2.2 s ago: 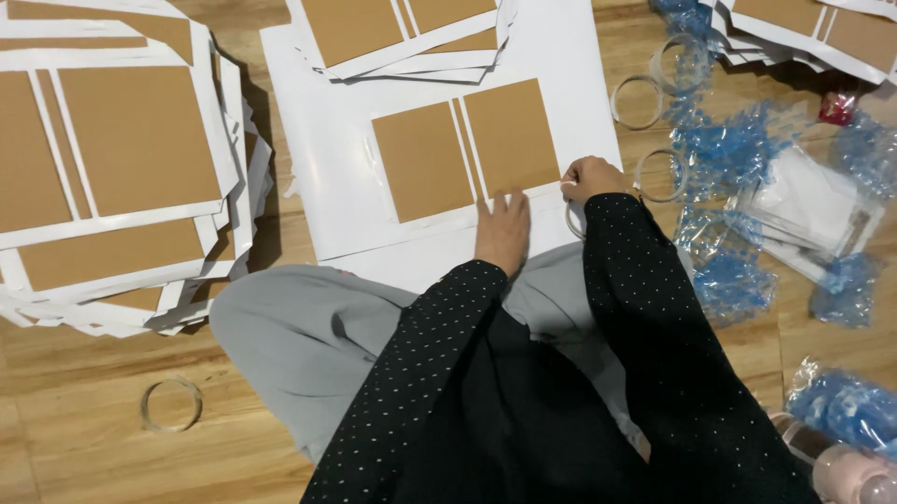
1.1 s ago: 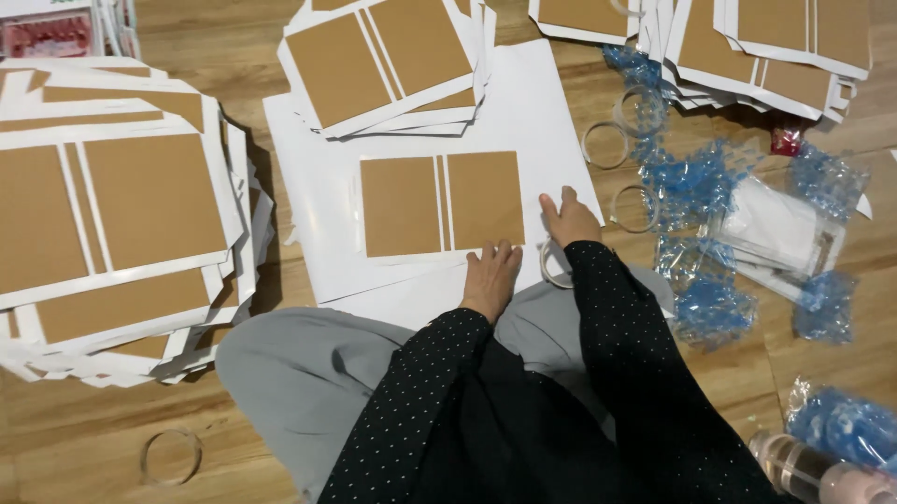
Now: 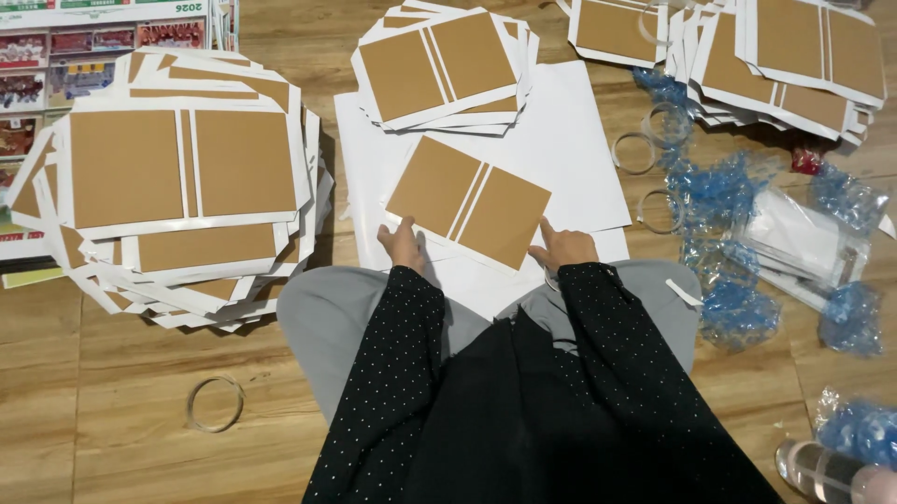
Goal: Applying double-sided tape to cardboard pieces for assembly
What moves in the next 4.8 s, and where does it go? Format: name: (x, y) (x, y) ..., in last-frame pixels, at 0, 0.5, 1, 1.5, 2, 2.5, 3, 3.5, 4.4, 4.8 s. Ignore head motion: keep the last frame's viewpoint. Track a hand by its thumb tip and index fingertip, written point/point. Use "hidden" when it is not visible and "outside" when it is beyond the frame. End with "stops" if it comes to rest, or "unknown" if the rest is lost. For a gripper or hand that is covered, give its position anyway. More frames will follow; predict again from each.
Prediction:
brown cardboard cover with white border: (468, 202) (466, 201) (465, 198) (466, 196) (466, 198) (470, 178) (456, 161) stops
roll of double-sided tape: (555, 281) (551, 282) (552, 278) (553, 277) (554, 277) (552, 273) (560, 236) (568, 200) (493, 265) (491, 267)
left hand: (410, 218)/(382, 228) (403, 217)/(385, 213) (408, 215)/(380, 209) (405, 212)/(383, 201) (405, 209)/(373, 209) (445, 192)/(431, 190) (458, 232)/(459, 223) (450, 239)/(452, 233) (448, 250)/(443, 239) (448, 250)/(442, 238)
right hand: (527, 248)/(544, 222) (529, 249)/(541, 224) (532, 247)/(539, 219) (531, 245)/(539, 218) (533, 243)/(541, 216) (525, 239)/(532, 217) (501, 240)/(505, 222) (573, 168)/(570, 164) (464, 237)/(469, 241) (464, 241)/(469, 242)

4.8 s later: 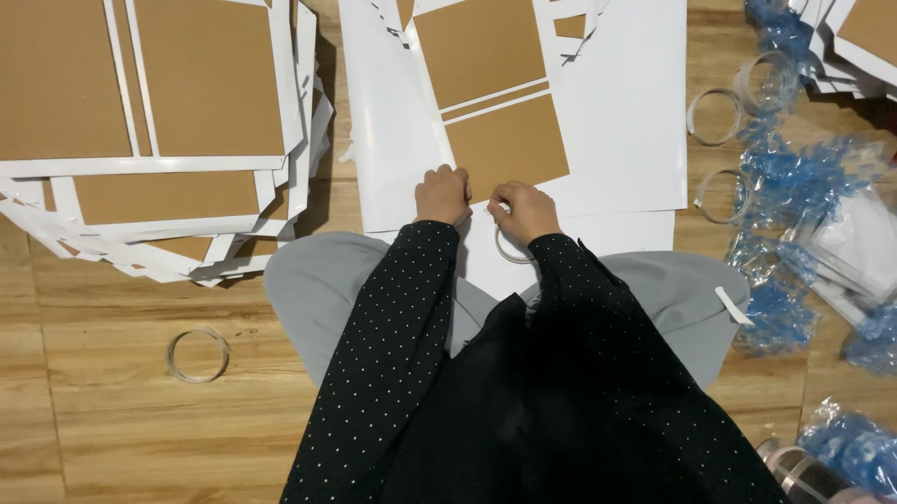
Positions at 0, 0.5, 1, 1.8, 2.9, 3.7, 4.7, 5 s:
roll of double-sided tape: (517, 242) (513, 244) (514, 246) (514, 246) (599, 202) (597, 210) (580, 217) (571, 223)
left hand: (468, 210)/(463, 196) (476, 215)/(466, 196) (474, 216)/(462, 186) (475, 210)/(463, 184) (464, 194)/(462, 184) (461, 199)/(461, 184) (515, 201)/(522, 183) (535, 223)/(550, 193)
right hand: (490, 207)/(496, 207) (491, 208)/(494, 207) (492, 210)/(494, 209) (493, 208)/(495, 206) (566, 189)/(574, 182) (573, 184)/(576, 181) (571, 179)/(573, 178) (557, 190)/(562, 183)

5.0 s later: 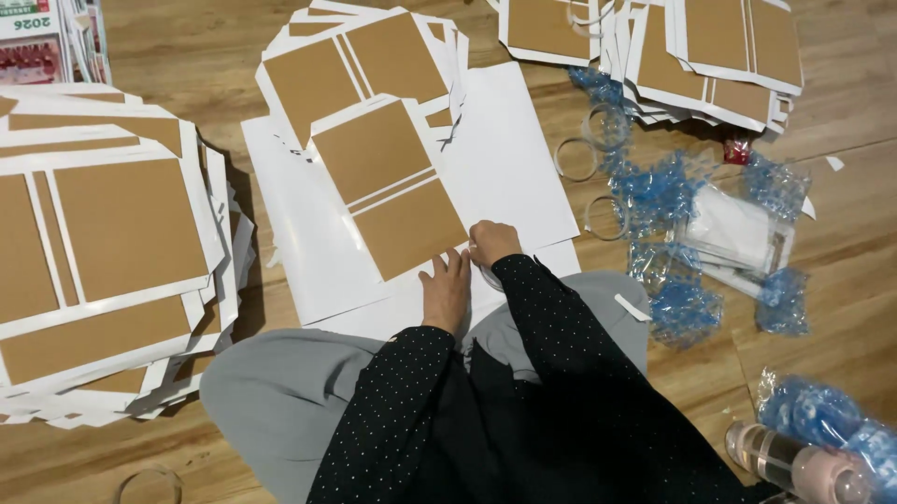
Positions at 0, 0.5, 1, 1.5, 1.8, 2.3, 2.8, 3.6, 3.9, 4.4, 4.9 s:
brown cardboard cover with white border: (392, 192) (392, 192) (392, 192) (388, 195) (386, 193) (130, 184) (83, 231) (92, 224) stops
roll of double-sided tape: (492, 274) (520, 253) (500, 254) (487, 293) (491, 297) (490, 314) (488, 311) (487, 305) (487, 301) (485, 295) (486, 293)
left hand: (458, 282)/(463, 254) (459, 287)/(462, 260) (458, 280)/(457, 255) (343, 217)/(316, 208) (382, 215)/(353, 201) (94, 231)/outside (210, 261)/(138, 230) (367, 243)/(363, 228) (331, 175)/(336, 152) (319, 145)/(325, 148) (312, 150)/(323, 127)
right hand: (472, 249)/(475, 242) (471, 246)/(469, 243) (478, 186)/(495, 194) (438, 253)/(464, 219) (442, 256)/(465, 220) (470, 269)/(481, 245) (465, 281)/(478, 266) (469, 300)/(471, 263) (492, 292)/(470, 265) (490, 280)/(471, 262) (486, 279)/(472, 259)

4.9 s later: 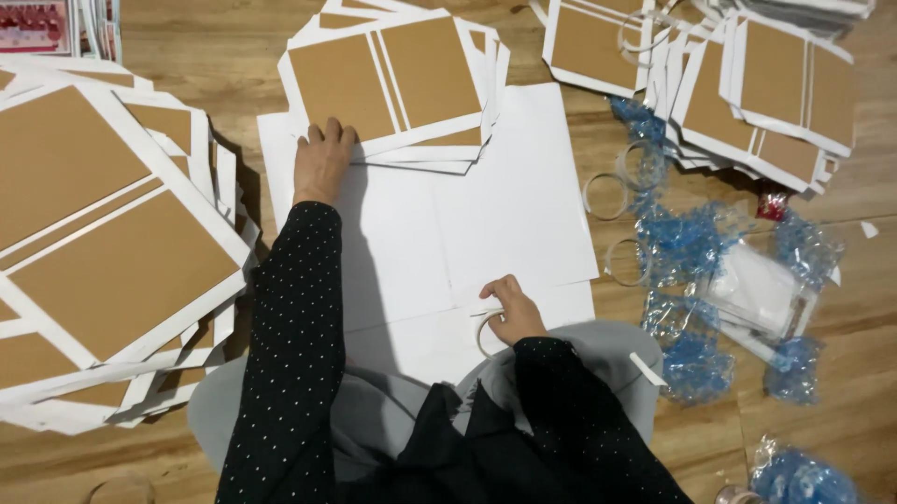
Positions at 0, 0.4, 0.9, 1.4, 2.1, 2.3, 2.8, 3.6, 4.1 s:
brown cardboard cover with white border: (387, 81) (387, 81) (453, 195) (453, 237) stops
roll of double-sided tape: (495, 335) (497, 333) (492, 327) (480, 328) (466, 345) (471, 363) (493, 338) (453, 332) (453, 332)
left hand: (329, 157)/(343, 135) (328, 151)/(337, 147) (414, 260)/(417, 266) (456, 337)/(443, 304) (434, 322)/(436, 306) (432, 325)/(432, 309) (379, 290)/(376, 276) (403, 314)/(402, 300) (403, 319)/(402, 298)
right hand: (496, 319)/(484, 297) (497, 316)/(486, 296) (485, 310)/(485, 301) (483, 306)/(482, 297) (457, 341)/(451, 323) (449, 340)/(448, 332) (472, 314)/(475, 310) (428, 312)/(426, 315) (431, 312)/(428, 314)

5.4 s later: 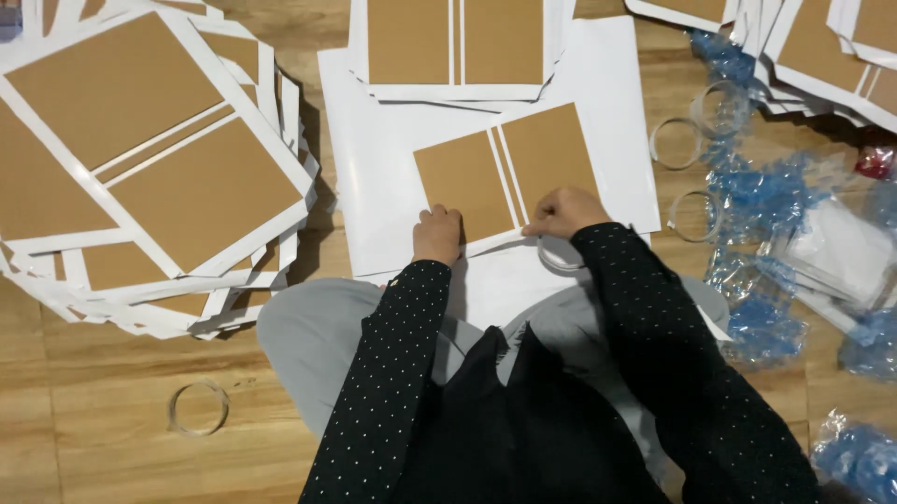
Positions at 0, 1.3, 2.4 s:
roll of double-sided tape: (561, 252) (613, 234) (599, 232)
left hand: (448, 247)/(452, 224) (448, 249)/(449, 225) (525, 287)/(514, 248)
right hand: (526, 231)/(540, 224) (601, 212)/(603, 209) (608, 207)/(606, 208)

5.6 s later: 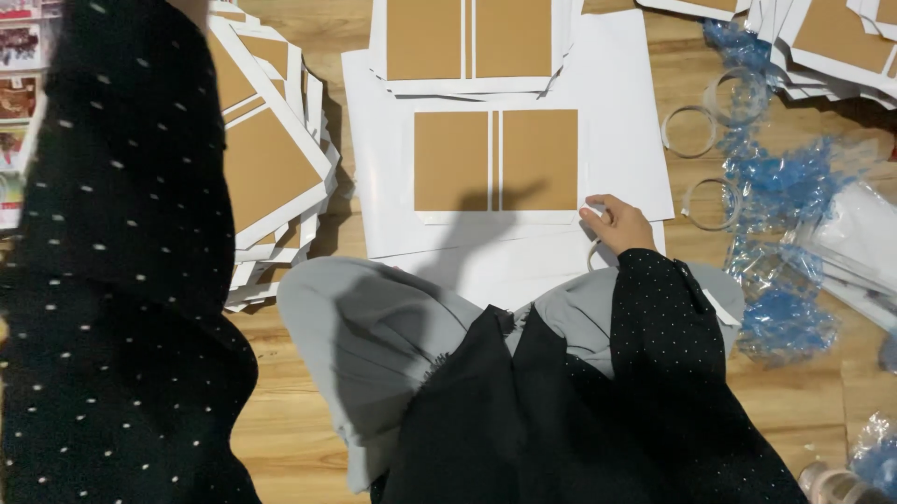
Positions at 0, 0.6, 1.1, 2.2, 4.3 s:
left hand: (450, 3)/outside (511, 223)/(524, 213) (446, 219)/(418, 197) (429, 203)/(406, 190) unknown
right hand: (584, 212)/(589, 204) (591, 210)/(604, 193) (571, 228)/(572, 206) (579, 237)/(581, 209) (593, 218)/(596, 215)

